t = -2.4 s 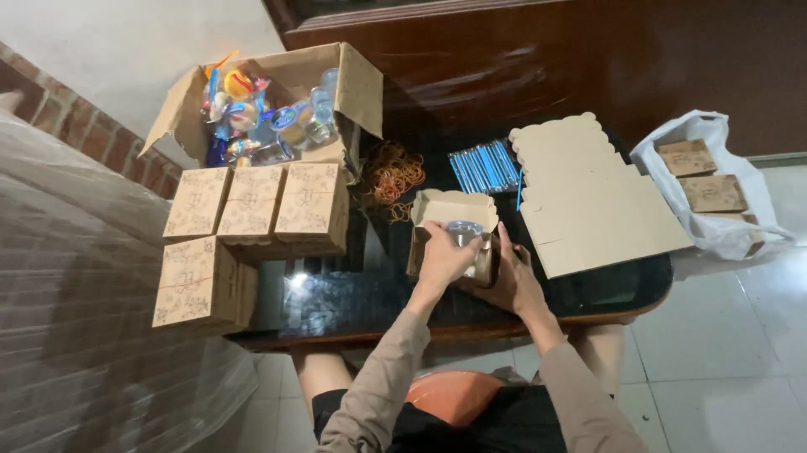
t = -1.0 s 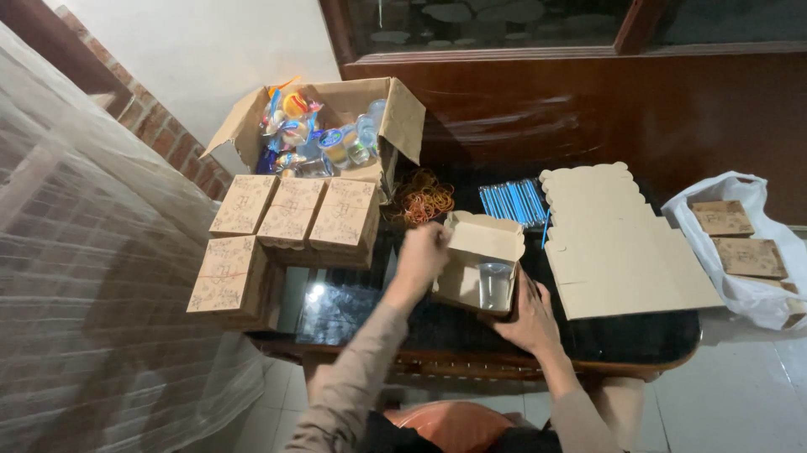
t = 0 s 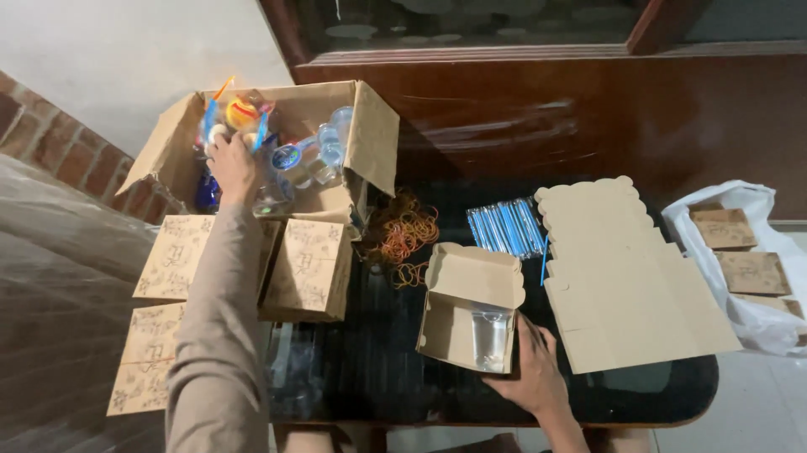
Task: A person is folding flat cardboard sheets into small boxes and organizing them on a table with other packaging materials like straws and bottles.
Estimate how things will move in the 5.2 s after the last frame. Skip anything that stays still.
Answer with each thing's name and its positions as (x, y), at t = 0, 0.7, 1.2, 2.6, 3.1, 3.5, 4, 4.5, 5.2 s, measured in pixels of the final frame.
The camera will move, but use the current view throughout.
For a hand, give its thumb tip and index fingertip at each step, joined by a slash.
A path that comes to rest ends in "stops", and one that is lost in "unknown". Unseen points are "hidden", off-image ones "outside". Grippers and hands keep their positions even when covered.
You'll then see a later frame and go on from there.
round bun in clear wrapper: (221, 137) (343, 196) (462, 346) (451, 337) (449, 330) stops
blue cookie packet: hidden hidden hidden hidden hidden (331, 193) (329, 198) (320, 160) (480, 329)
left hand: (258, 148)/(241, 137) (330, 196)/(326, 181) (436, 338)/(454, 330) (458, 353)/(459, 334) (351, 219)/(349, 211) (322, 200)/(314, 196) (327, 210)/(337, 198) (331, 159)/(325, 154) (481, 328)/(485, 324)

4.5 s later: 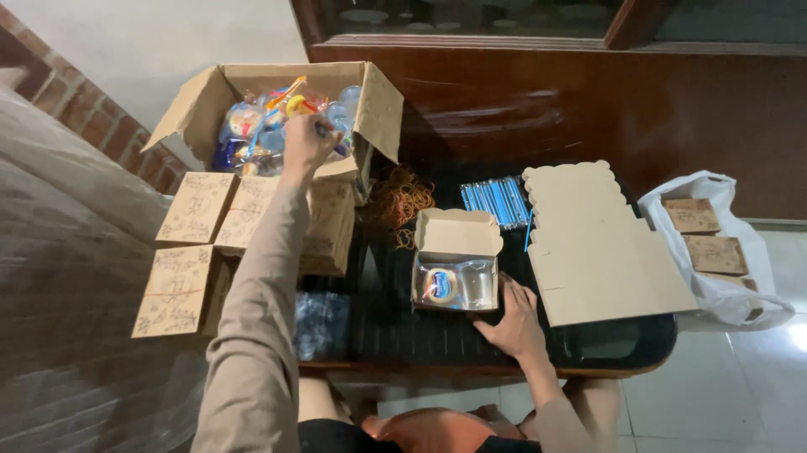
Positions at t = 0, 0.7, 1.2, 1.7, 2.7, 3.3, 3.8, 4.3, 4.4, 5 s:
blue cookie packet: (330, 136) (468, 281) (459, 298) (453, 303) stops
blue wrapped straw: (528, 230) (528, 230) (528, 230) (528, 230) (534, 223) hidden hidden (537, 221) (538, 221) (475, 275)
left hand: (340, 136)/(335, 132) (470, 283)/(473, 280) (451, 273)/(452, 271) (416, 285)/(414, 255) stops
right hand: (475, 322)/(495, 279) (472, 320)/(495, 278) (477, 322)/(493, 280) (516, 307)/(517, 272) (517, 246)/(530, 241) (518, 230)/(530, 229) (532, 236)/(532, 238) (539, 239)/(543, 246) (545, 238)/(554, 245) (486, 275)/(485, 272)

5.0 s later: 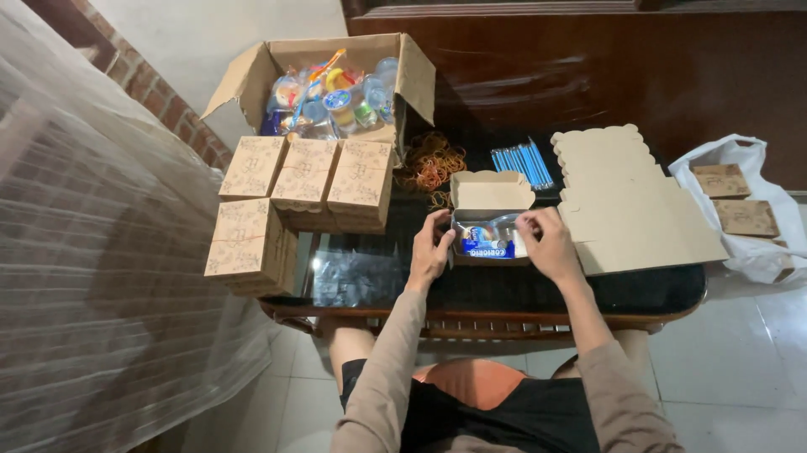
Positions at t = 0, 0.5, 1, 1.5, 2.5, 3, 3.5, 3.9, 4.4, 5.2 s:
left hand: (453, 232)/(448, 210) (449, 216)/(444, 203) (454, 208)/(445, 201) (441, 226)/(457, 211) (449, 212)/(445, 202) (449, 222)/(451, 209) (448, 228)/(448, 214) (442, 215)/(453, 213) (449, 222)/(453, 212) (475, 262)/(458, 230)
right hand: (517, 224)/(517, 221) (530, 189)/(514, 192) (527, 202)/(523, 192) (536, 214)/(532, 204) (518, 210)/(531, 199) (525, 211)/(520, 205) (521, 212)/(519, 204) (529, 222)/(521, 206) (523, 257)/(514, 216) (525, 268)/(525, 224)

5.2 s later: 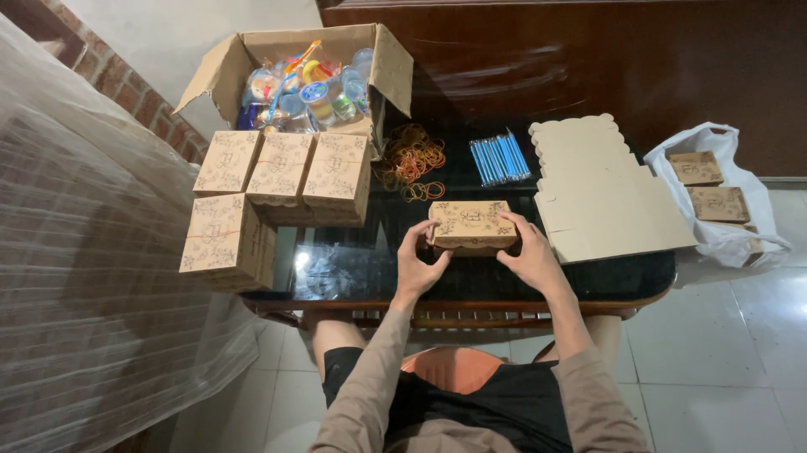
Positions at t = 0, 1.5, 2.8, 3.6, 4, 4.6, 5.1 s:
rubber band: (435, 190) (435, 190) (429, 187) (472, 165) (472, 172) (497, 181) (504, 184)
left hand: (451, 251)/(433, 220) (451, 241)/(447, 216) (447, 246)/(435, 205) stops
right hand: (499, 256)/(498, 212) (490, 223)/(498, 192) (426, 185)/(426, 189) (473, 144)/(475, 163) (477, 158)/(477, 172) (494, 167)/(498, 176) (504, 176)/(495, 170)

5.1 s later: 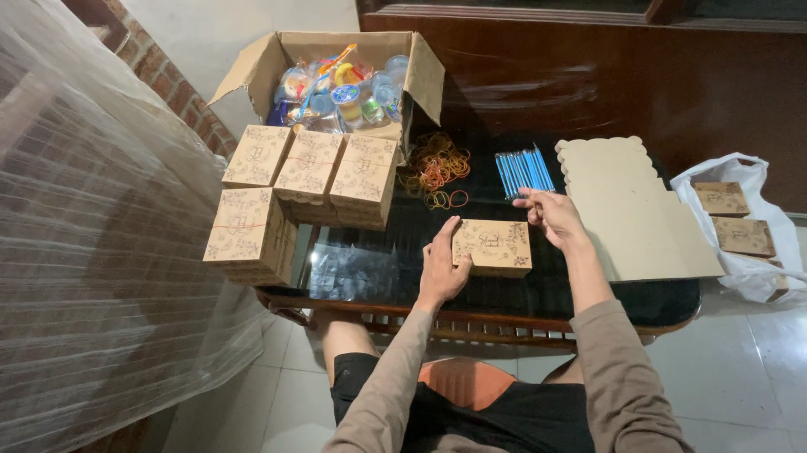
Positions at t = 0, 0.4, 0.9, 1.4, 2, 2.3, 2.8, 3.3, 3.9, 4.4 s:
small patterned cardboard box: (490, 247) (490, 247) (490, 247) (496, 253) (484, 245) (485, 245) (482, 249) (491, 250) (493, 256) (476, 258)
rubber band: (531, 204) (539, 217) (536, 217) (534, 234) (532, 255) (531, 259) (530, 260) (534, 256) (538, 250) hidden
left hand: (467, 260)/(459, 219) (467, 260)/(459, 220) (471, 261)/(460, 219) (497, 283)/(477, 231) (487, 274)/(462, 231) (479, 262)/(451, 216) (475, 263)/(445, 220) (483, 267)/(449, 226) (486, 257)/(481, 237) (537, 248)/(529, 241)
right hand: (531, 196)/(521, 189) (524, 211)/(528, 207) (532, 206)/(532, 199) (541, 240)/(544, 238) (509, 255)/(531, 246) (507, 256)/(525, 250) (509, 252)/(526, 246) (514, 242)/(525, 239) (501, 250)/(531, 239) (510, 251)/(527, 244)

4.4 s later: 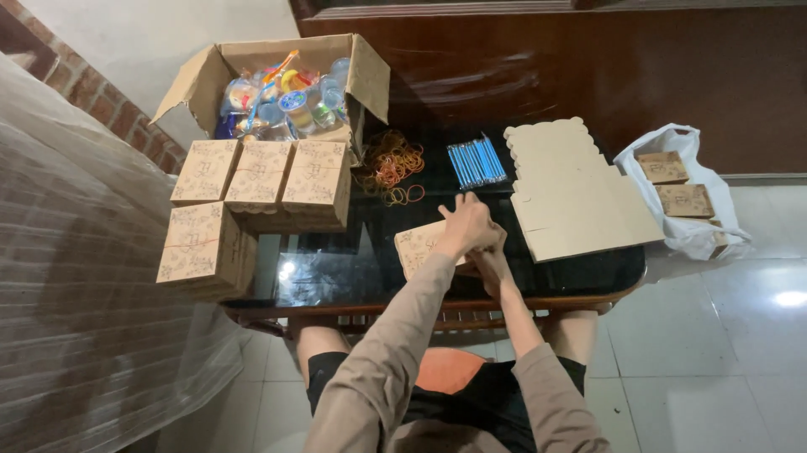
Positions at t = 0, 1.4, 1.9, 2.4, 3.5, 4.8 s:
small patterned cardboard box: (436, 248) (452, 256) (451, 245) (455, 247) (451, 235) (441, 245)
rubber band: hidden (451, 255) (457, 239) (457, 240) hidden (444, 240)
left hand: (493, 232)/(486, 226) (456, 225)/(438, 219) (474, 257)/(458, 244) (460, 290)/(455, 271) (458, 255)/(452, 215) (414, 251)/(400, 223)
right hand: (468, 238)/(485, 229) (460, 257)/(476, 246) (466, 234)/(479, 246) (468, 234)/(480, 246) (451, 235)/(476, 240) (457, 259)/(484, 257)

